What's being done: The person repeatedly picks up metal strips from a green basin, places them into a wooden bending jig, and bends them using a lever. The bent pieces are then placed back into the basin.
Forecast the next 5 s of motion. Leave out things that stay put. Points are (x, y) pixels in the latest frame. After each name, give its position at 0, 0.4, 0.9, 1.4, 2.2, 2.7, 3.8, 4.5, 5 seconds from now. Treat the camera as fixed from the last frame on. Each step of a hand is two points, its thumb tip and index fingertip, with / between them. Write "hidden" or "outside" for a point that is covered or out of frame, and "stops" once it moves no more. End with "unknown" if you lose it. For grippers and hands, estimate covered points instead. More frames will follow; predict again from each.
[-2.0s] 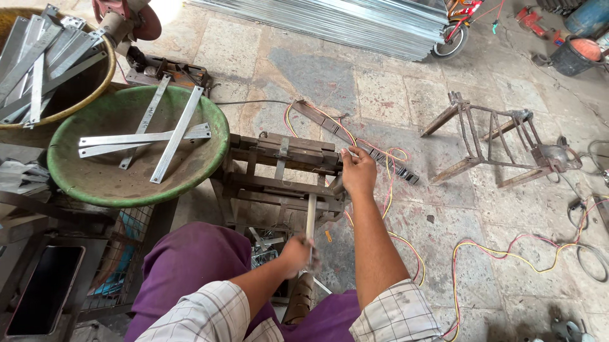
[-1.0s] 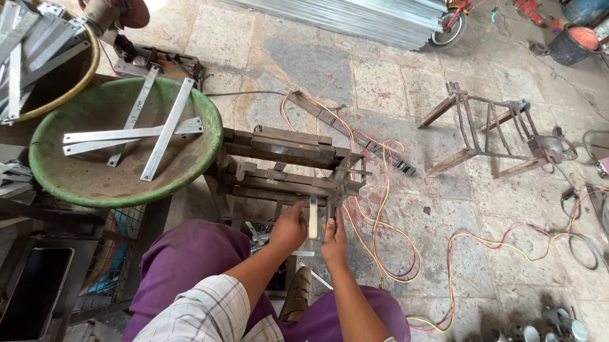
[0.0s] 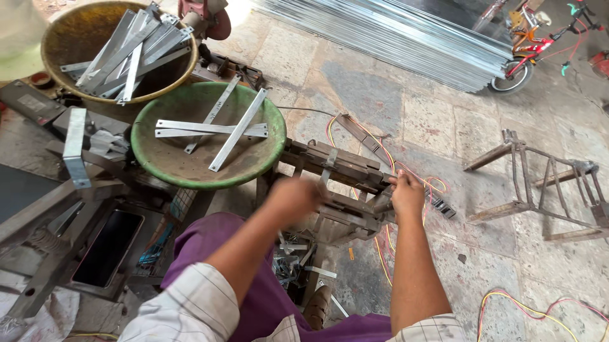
flat silver metal strip: (238, 130) (240, 117) (348, 244) (346, 247) (351, 236) (354, 246) (348, 244) (356, 225) (359, 220)
dark metal lever of the bending jig: (386, 195) (384, 196) (390, 198) (390, 198) (388, 196) (380, 225) (391, 198) (390, 195) (388, 192)
left hand: (319, 200)/(321, 197) (237, 136)/(234, 133) (340, 272)/(342, 259) (347, 255)/(348, 244) (350, 253)/(352, 243) (345, 237)/(353, 224) (350, 264)/(342, 263) (361, 240)/(357, 250) (364, 237)/(360, 247)
right hand: (401, 171)/(395, 172) (397, 171)/(393, 170) (403, 172)/(400, 170) (402, 171)/(399, 171) (399, 173)/(396, 173) (377, 238)/(381, 231) (403, 172)/(405, 168) (398, 169)/(403, 166) (396, 185)/(398, 180)

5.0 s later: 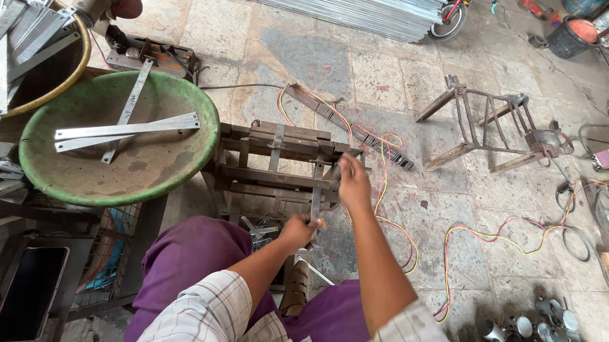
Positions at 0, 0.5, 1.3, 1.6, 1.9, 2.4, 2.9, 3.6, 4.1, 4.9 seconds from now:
flat silver metal strip: (316, 201) (318, 220) (312, 229) (291, 225) hidden hidden hidden hidden hidden hidden
flat silver metal strip: (127, 129) (127, 129) (127, 129) (127, 129) (105, 133) (169, 97) (304, 241) (311, 239) (309, 218) (308, 223)
dark metal lever of the bending jig: (337, 171) (334, 208) (340, 174) (338, 177) (334, 180) (334, 181) (342, 176) (340, 174) stops
left hand: (321, 220)/(319, 230) (309, 228)/(314, 210) (301, 245)/(302, 240) (285, 232)/(286, 226) (170, 143)/(145, 111) (144, 105)/(147, 105) (309, 236)/(314, 243) (312, 239)/(316, 241) (313, 217)/(317, 219) (313, 208)/(317, 214)
right hand: (343, 162)/(345, 156) (345, 215)/(346, 203) (356, 145)/(347, 144) (354, 147)/(345, 146) (349, 150)/(344, 150) (345, 150)/(339, 150) (351, 147)/(349, 146) (347, 149)/(346, 145) (347, 149)/(346, 146) (346, 162)/(345, 157)

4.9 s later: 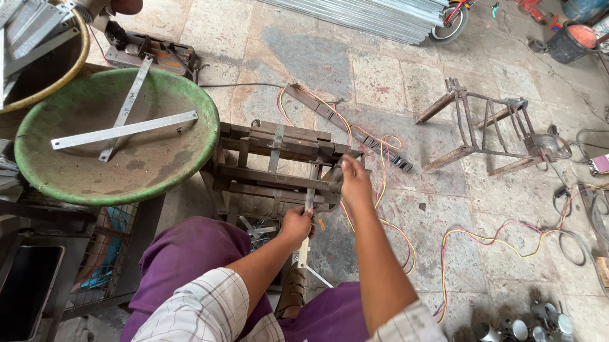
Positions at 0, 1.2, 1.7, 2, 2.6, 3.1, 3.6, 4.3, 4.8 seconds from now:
flat silver metal strip: (306, 223) (326, 194) (306, 230) (311, 227) (312, 207) (313, 213) (324, 208) (288, 221) hidden
dark metal lever of the bending jig: (337, 173) (342, 170) (340, 178) (339, 176) (338, 177) (333, 202) (342, 176) (336, 177) (333, 178)
left hand: (311, 208)/(315, 215) (319, 213)/(314, 200) (305, 241)/(308, 248) (313, 237)/(316, 241) (313, 213)/(316, 217) (306, 204)/(305, 206) (309, 209)/(317, 201) (281, 225)/(289, 213) (106, 136)/(111, 136)
right hand: (345, 163)/(344, 158) (348, 149)/(352, 144) (348, 149)/(349, 146) (347, 148)/(348, 145) (345, 148)/(345, 146) (335, 216)/(340, 206) (361, 173)/(359, 161) (354, 144)/(350, 143) (348, 148)/(345, 147)

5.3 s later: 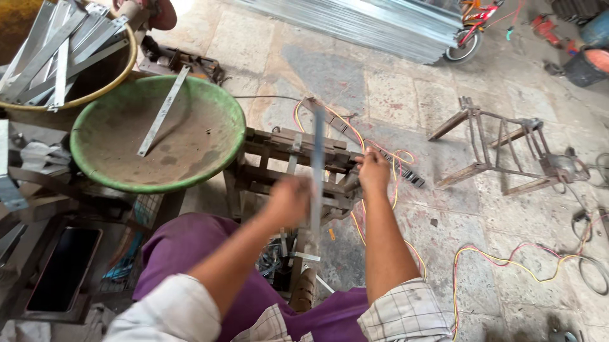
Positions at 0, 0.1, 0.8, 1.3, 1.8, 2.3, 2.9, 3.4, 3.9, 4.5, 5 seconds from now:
flat silver metal strip: (317, 181) (326, 216) (324, 222) (325, 215) (330, 225) (338, 213) (332, 216) (328, 221) (330, 206) (330, 213) (329, 214)
dark metal lever of the bending jig: (354, 179) (357, 177) (357, 171) (356, 175) (351, 206) (359, 170) (357, 175) (357, 174) (355, 175) (358, 173) (348, 206)
left hand: (312, 189)/(315, 182) (320, 228)/(322, 226) (323, 218)/(321, 215) (324, 218)/(322, 215) (319, 213)/(323, 203) (328, 207)/(337, 192) (333, 223)/(328, 210) (332, 232)/(328, 241) (334, 217)/(329, 220) (333, 212)/(328, 217) (321, 219)/(328, 201)
right hand: (369, 149)/(365, 147) (371, 148)/(367, 147) (371, 143)/(367, 141) (369, 153)/(365, 149) (350, 215)/(350, 211) (371, 165)/(374, 155) (365, 146)/(376, 139) (364, 146)/(374, 141) (362, 146)/(372, 141) (365, 180)/(364, 173) (363, 209)/(362, 198)

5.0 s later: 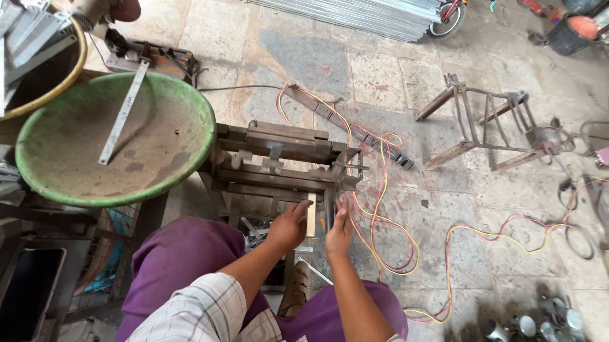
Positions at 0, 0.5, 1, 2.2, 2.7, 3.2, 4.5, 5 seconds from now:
flat silver metal strip: (311, 215) (328, 195) (284, 230) hidden hidden hidden hidden hidden
silver metal strip with black writing: (125, 111) (125, 111) (125, 111) (125, 111) (121, 114) (110, 115) (168, 107) hidden
dark metal lever of the bending jig: (329, 206) (334, 167) (333, 170) (329, 175) (333, 175) (335, 172) (348, 168) hidden
left hand: (302, 221)/(308, 202) (311, 212)/(315, 206) (284, 243)/(290, 224) (110, 141)/(108, 133) (102, 144)/(99, 135) (103, 136)/(84, 118) (327, 189)/(323, 164) (326, 182)/(323, 159)
right hand: (344, 209)/(345, 196) (349, 136)/(343, 136) (351, 139)/(346, 141) (340, 150)/(340, 150) (340, 147)/(340, 146) (344, 139)/(345, 138) (352, 140)/(355, 132) (347, 141)/(349, 132)

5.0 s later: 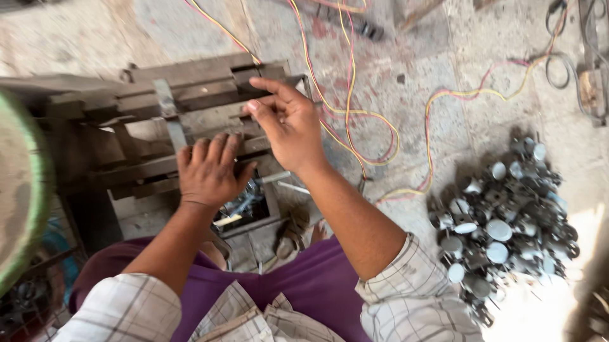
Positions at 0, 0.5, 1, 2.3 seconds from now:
left hand: (252, 163)/(235, 135) (245, 152)/(238, 135) (230, 168)/(224, 157) (273, 195)/(260, 175)
right hand: (254, 109)/(254, 87) (268, 108)/(268, 95) (288, 105)/(287, 87) (321, 186)/(327, 183)

